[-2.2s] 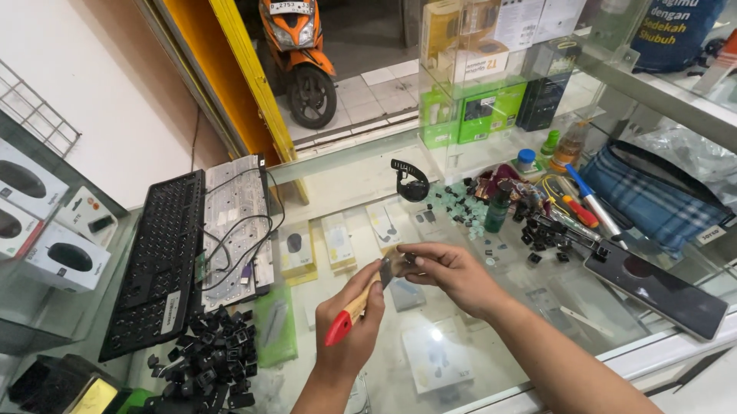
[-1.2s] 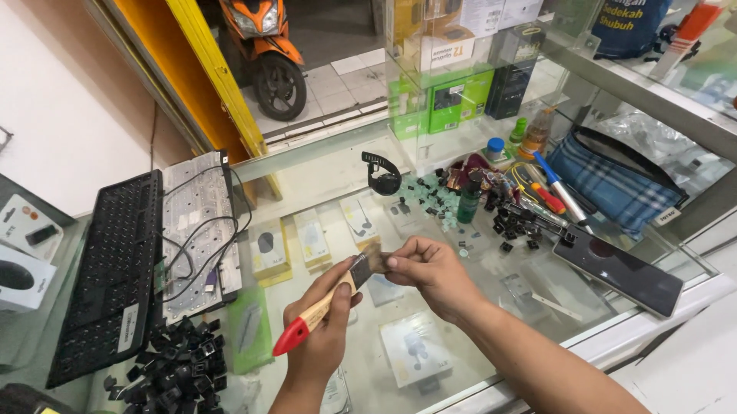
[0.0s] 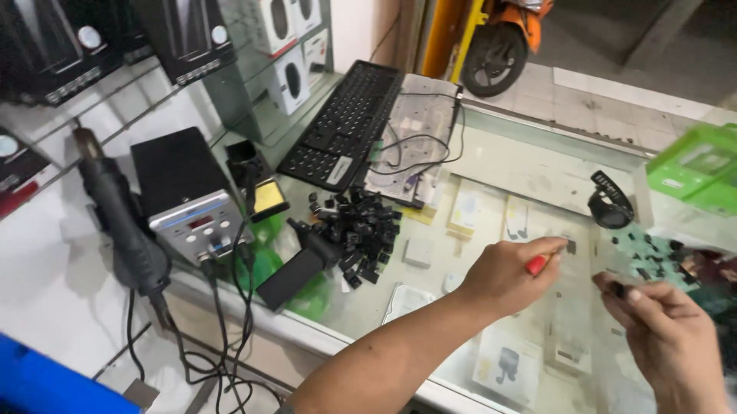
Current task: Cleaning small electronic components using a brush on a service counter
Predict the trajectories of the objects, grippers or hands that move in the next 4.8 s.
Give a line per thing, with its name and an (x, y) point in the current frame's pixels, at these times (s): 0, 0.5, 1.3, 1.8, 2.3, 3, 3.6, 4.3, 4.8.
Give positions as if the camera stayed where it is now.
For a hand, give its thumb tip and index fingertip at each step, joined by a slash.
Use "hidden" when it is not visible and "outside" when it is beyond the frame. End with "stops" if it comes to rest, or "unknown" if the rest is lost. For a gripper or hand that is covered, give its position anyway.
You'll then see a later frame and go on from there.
wooden paintbrush with red tip: (548, 258) (538, 264) (536, 264) (532, 263) (531, 250) (513, 231) (543, 282) (544, 278) (538, 271)
long black spacebar key: outside outside outside outside (660, 264) (604, 269) (581, 269) (570, 269) (575, 257)
left hand: (556, 263)/(571, 250) (552, 265)/(568, 245) (551, 264)/(570, 247) (551, 265)/(567, 249) (544, 257)/(558, 239) (526, 232)/(532, 214) (566, 283)/(583, 274) (565, 279)/(582, 271) (559, 272)/(575, 262)
right hand: (629, 291)/(634, 296) (390, 238)/(382, 230) (714, 375)/(719, 363) outside (701, 270)/(700, 238) (620, 261)/(608, 235) (603, 267)/(595, 243) (586, 270)/(582, 244) (579, 272)/(581, 246)

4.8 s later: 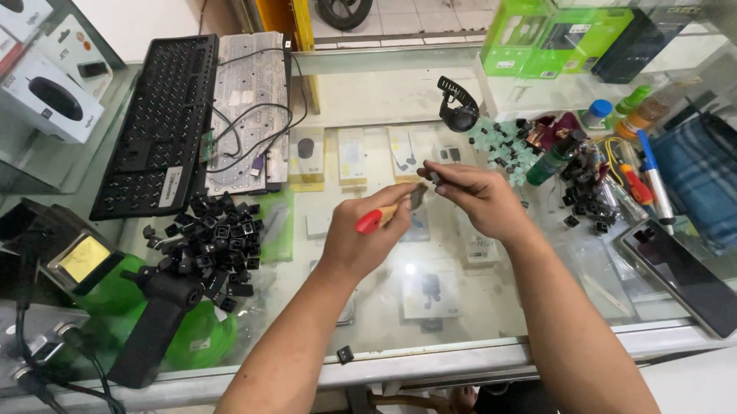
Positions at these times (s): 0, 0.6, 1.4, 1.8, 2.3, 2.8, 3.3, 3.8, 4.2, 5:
wooden paintbrush with red tip: (388, 212) (378, 205) (405, 234) (411, 236) (397, 228) (394, 229) (396, 232) (393, 230) (387, 219) (366, 199)
long black spacebar key: (430, 176) (444, 183) (462, 179) (465, 180) (446, 194) (447, 196) (457, 189) (461, 181) (445, 192) (515, 181)
left hand: (406, 203)/(417, 187) (397, 198)/(407, 170) (427, 228)/(440, 214) (431, 229)/(446, 214) (421, 217)/(434, 202) (420, 217)/(437, 201) (420, 225)/(439, 212) (416, 225)/(433, 218) (412, 211)/(427, 200) (381, 194)/(393, 189)
right hand: (435, 189)/(427, 164) (452, 179)/(444, 151) (475, 174)/(467, 146) (479, 172)/(470, 147) (459, 185)/(452, 159) (459, 188)/(450, 161) (466, 187)/(458, 159) (472, 180)/(467, 151) (460, 189)/(455, 162) (495, 179)/(481, 161)

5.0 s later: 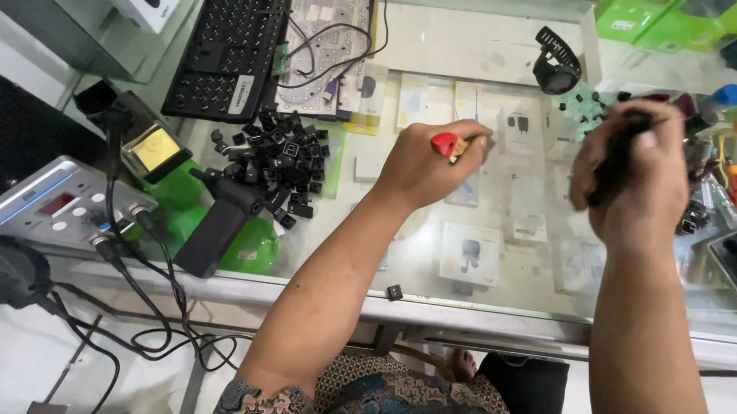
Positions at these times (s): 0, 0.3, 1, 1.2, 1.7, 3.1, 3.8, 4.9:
wooden paintbrush with red tip: (456, 145) (464, 146) (433, 129) (433, 126) (457, 160) (486, 165) (476, 165) (334, 65)
long black spacebar key: (618, 159) (412, 237) (334, 137) stops
small black keycap: (394, 292) (394, 292) (394, 292) (394, 292) (394, 292) (528, 158) (521, 164) (538, 143)
left hand: (477, 142)/(488, 140) (473, 142)/(482, 129) (451, 121)/(458, 110) (450, 110)/(455, 95) (476, 140)/(484, 115) (505, 159)/(521, 144) (511, 165)/(530, 154) (319, 51)/(343, 30)
right hand: (619, 146)/(606, 124) (399, 252)/(381, 238) (335, 255)/(337, 249) (454, 191)/(461, 181) (346, 169)/(343, 158) (525, 167)/(526, 146) (524, 173)/(525, 156) (540, 155)/(541, 140)

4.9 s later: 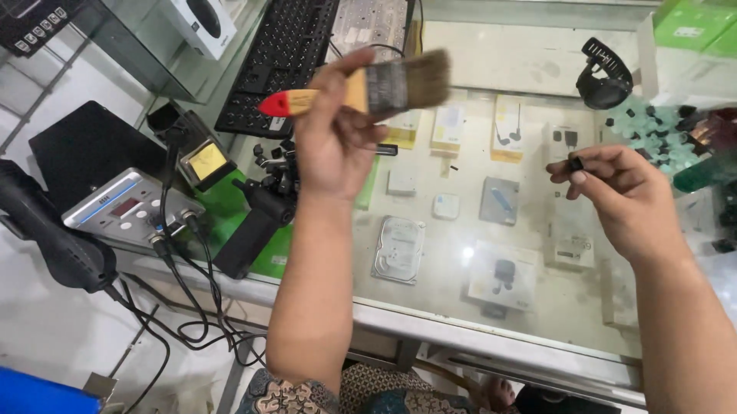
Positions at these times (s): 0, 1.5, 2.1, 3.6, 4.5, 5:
wooden paintbrush with red tip: (355, 93) (269, 87) (387, 112) (498, 198) (512, 205) (514, 219)
left hand: (341, 82)/(364, 62) (247, 84)/(267, 55) (405, 98)/(421, 86) (525, 198)/(540, 178) (540, 200)/(563, 178) (542, 209)/(563, 191)
right hand: (576, 177)/(577, 161) (353, 163)/(336, 159) (527, 190)/(516, 174) (570, 185)/(561, 164) (571, 186)/(565, 171) (576, 186)/(577, 161)

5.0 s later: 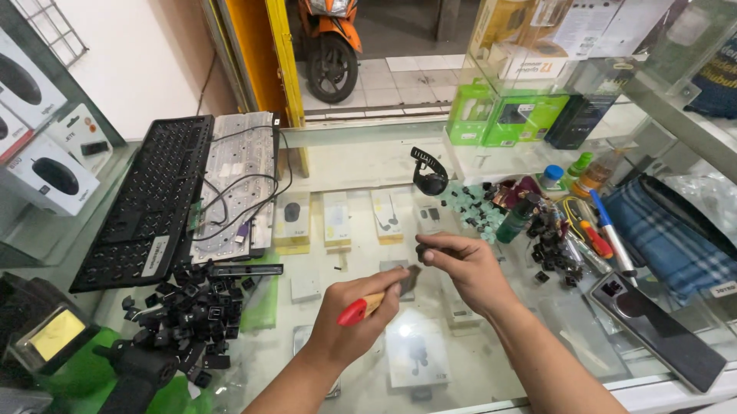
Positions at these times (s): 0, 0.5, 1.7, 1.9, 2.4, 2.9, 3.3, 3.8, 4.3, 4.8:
wooden paintbrush with red tip: (375, 300) (367, 296) (373, 299) (375, 282) (399, 239) (377, 252) (356, 263) (358, 268) (350, 266) (357, 267)
small black keycap: (423, 251) (420, 251) (428, 257) (432, 249) (247, 306) hidden hidden hidden hidden hidden
small black keycap: hidden hidden hidden hidden hidden hidden hidden (540, 275) (402, 253) (406, 254)
left hand: (393, 286)/(404, 267) (390, 284)/(402, 269) (394, 281)/(404, 260) (389, 274)/(399, 257) (409, 273)/(412, 239) (379, 256)/(382, 232) (370, 255)/(375, 236) (373, 259)/(380, 242) (366, 258)/(372, 239) (376, 261)/(383, 244)
right hand: (424, 256)/(419, 237) (426, 255)/(418, 240) (435, 256)/(427, 242) (439, 251)/(430, 244) (262, 316)/(247, 307) (240, 268)/(211, 256) (558, 253)/(547, 238) (536, 279)/(536, 268) (409, 251)/(399, 242) (408, 253)/(399, 242)

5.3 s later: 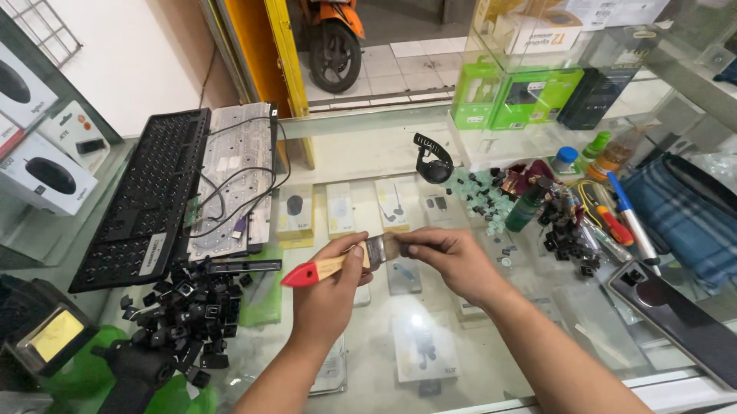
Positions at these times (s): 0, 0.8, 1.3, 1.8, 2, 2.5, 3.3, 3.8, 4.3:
wooden paintbrush with red tip: (341, 262) (371, 281) (367, 284) (360, 281) (365, 284) (355, 276) (356, 269) (361, 265) (356, 263)
small black keycap: (404, 247) (416, 244) (414, 241) (411, 238) (411, 240) (411, 237) (414, 240) (414, 237) (431, 242)
left hand: (362, 253)/(371, 239) (384, 269)/(395, 254) (383, 271)/(393, 257) (383, 269)/(393, 256) (383, 272)/(392, 256) (383, 273)/(390, 249) (370, 258)/(380, 244) stops
right hand: (410, 249)/(399, 238) (416, 241)/(408, 224) (419, 241)/(413, 235) (416, 242)/(417, 233) (415, 242)/(413, 236) (416, 241)/(409, 228) (418, 245)/(413, 232) (420, 246)/(418, 228) (435, 238)/(423, 230)

